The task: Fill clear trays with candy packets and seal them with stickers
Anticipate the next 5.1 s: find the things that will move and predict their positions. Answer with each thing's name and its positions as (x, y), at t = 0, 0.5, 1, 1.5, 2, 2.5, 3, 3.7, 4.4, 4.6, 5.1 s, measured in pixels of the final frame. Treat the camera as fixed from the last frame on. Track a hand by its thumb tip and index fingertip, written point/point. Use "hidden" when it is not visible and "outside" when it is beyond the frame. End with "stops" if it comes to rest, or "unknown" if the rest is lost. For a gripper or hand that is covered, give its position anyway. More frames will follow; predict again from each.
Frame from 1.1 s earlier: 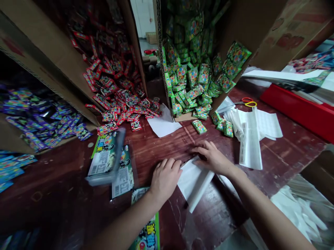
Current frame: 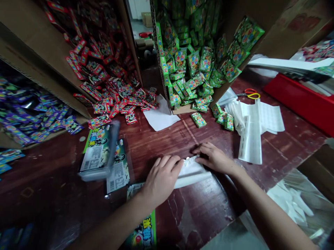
white sticker sheet: (191, 172) (200, 177) (193, 179) (193, 191) stops
clear tray with green printed label: (142, 222) (142, 222) (142, 222) outside outside outside (112, 230) outside outside outside outside
left hand: (178, 171)/(185, 164) (194, 187)/(193, 171) (173, 187)/(180, 177) (123, 210)/(129, 208) (130, 225)/(135, 215) (128, 225)/(132, 217) (87, 213)/(87, 189) (143, 229)/(140, 204) (131, 225)/(133, 222) (132, 224)/(133, 215) (137, 231)/(139, 225)
right hand: (197, 159)/(193, 154) (202, 157)/(197, 152) (213, 168)/(211, 148) (147, 211)/(144, 178) (133, 234)/(130, 190) (141, 217)/(120, 201) (167, 211)/(184, 174) (164, 216)/(174, 186) (163, 222)/(170, 188) (158, 226)/(169, 184) (156, 227)/(172, 176)

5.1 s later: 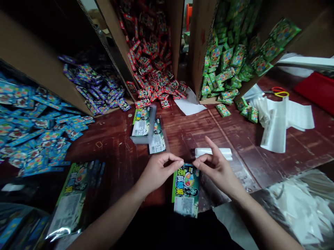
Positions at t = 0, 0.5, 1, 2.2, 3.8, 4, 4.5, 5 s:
clear tray with green printed label: (186, 190) (188, 193) (175, 201) (62, 202) stops
clear tray with green printed label: (141, 122) (141, 122) (141, 122) (141, 126) (155, 164) (151, 167) (147, 160) (147, 160)
blue candy packet: hidden hidden hidden hidden hidden hidden (77, 123) (116, 121)
purple candy packet: hidden hidden hidden hidden (108, 109) (108, 109) (113, 105) (176, 136)
left hand: (183, 164)/(183, 164) (186, 169)/(186, 165) (164, 186)/(166, 173) (53, 248)/(45, 238) (146, 169)/(143, 157) (88, 142)/(84, 134) (80, 125)/(77, 120) (116, 128)/(117, 116)
right hand: (198, 163)/(205, 138) (193, 169)/(193, 166) (180, 173)/(174, 165) (138, 152)/(137, 133) (151, 157)/(156, 157) (138, 145)/(142, 138) (119, 113)/(121, 105) (186, 136)/(173, 128)

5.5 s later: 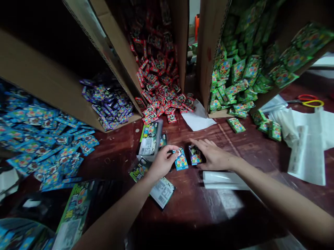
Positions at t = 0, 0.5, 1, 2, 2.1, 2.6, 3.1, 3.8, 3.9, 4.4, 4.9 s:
clear tray with green printed label: (154, 183) (154, 183) (154, 183) (154, 183) (154, 183) (154, 183) (154, 192) (138, 222) (137, 226) (150, 226) (154, 218)
blue candy packet: (181, 159) (182, 156) (184, 156) (185, 153) (185, 153) (186, 155) (179, 157) (165, 191) (168, 201) (174, 224) hidden
purple candy packet: (195, 155) (194, 154) (194, 152) (194, 152) (194, 152) (194, 152) (191, 156) (176, 194) (178, 204) (182, 223) (187, 209)
red candy packet: hidden hidden hidden (176, 115) (185, 114) (209, 144) hidden hidden hidden (195, 227) (193, 222)
green candy packet: (236, 125) (236, 125) (236, 125) (230, 137) (230, 141) (221, 147) (215, 149) (207, 153) stops
left hand: (179, 154)/(178, 150) (183, 164)/(185, 141) (186, 153)/(185, 133) (177, 117)/(181, 113) (189, 120)/(187, 110) (201, 152)/(197, 136) (157, 209)/(168, 180) (147, 234)/(138, 202) (146, 239)/(137, 206) (156, 248)/(156, 208) (160, 240)/(159, 202)
right hand: (198, 166)/(188, 139) (199, 165)/(189, 138) (203, 160)/(197, 132) (235, 143)/(234, 122) (235, 150)/(234, 129) (220, 159)/(214, 131) (196, 174)/(181, 151) (171, 212)/(160, 188) (171, 227)/(161, 201) outside/(179, 209) (188, 232)/(185, 205)

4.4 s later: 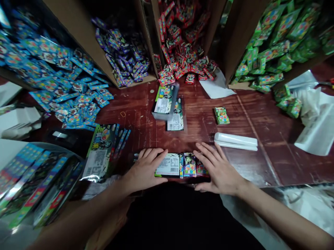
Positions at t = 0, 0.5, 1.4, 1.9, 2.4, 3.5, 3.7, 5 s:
clear tray with green printed label: (161, 165) (165, 160) (175, 157) (176, 148) (183, 153) (191, 154) stops
purple candy packet: (189, 165) (194, 158) hidden hidden hidden hidden hidden hidden
red candy packet: (201, 167) (200, 164) (196, 159) (194, 144) (199, 143) (205, 134) hidden hidden
green candy packet: (222, 115) (222, 115) (222, 115) (222, 114) (209, 140) (208, 124) (205, 114) (188, 132)
left hand: (165, 179)/(168, 152) (169, 175)/(171, 148) (178, 170)/(182, 143) (184, 158)/(183, 133) (192, 157)/(187, 133) (197, 144)/(198, 133) (195, 144)/(196, 134) (189, 142)/(180, 129)
right hand: (193, 188)/(190, 153) (195, 171)/(194, 153) (201, 168)/(195, 147) (218, 127)/(217, 102) (216, 148)/(203, 129) (211, 121)/(203, 115) (205, 113)/(204, 100) (199, 135)/(196, 128)

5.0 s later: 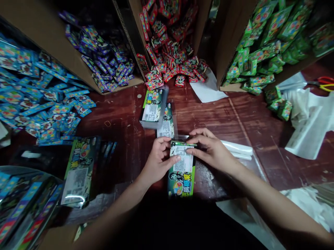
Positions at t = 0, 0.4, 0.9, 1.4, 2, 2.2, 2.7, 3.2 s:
white sticker sheet: (235, 150) (235, 150) (235, 150) (235, 150) (226, 149) (239, 133) (246, 139) (240, 141)
left hand: (181, 157)/(171, 142) (173, 153)/(172, 148) (175, 147)/(174, 138) (184, 147)/(184, 149) (197, 135)/(197, 132) (218, 129)/(214, 123) (232, 123)/(217, 108) (237, 131)/(230, 120)
right hand: (190, 151)/(187, 142) (195, 157)/(197, 149) (195, 154)/(193, 141) (195, 149)/(195, 151) (235, 145)/(235, 142) (245, 142)/(247, 138) (253, 130)/(245, 128) (245, 134)/(245, 122)

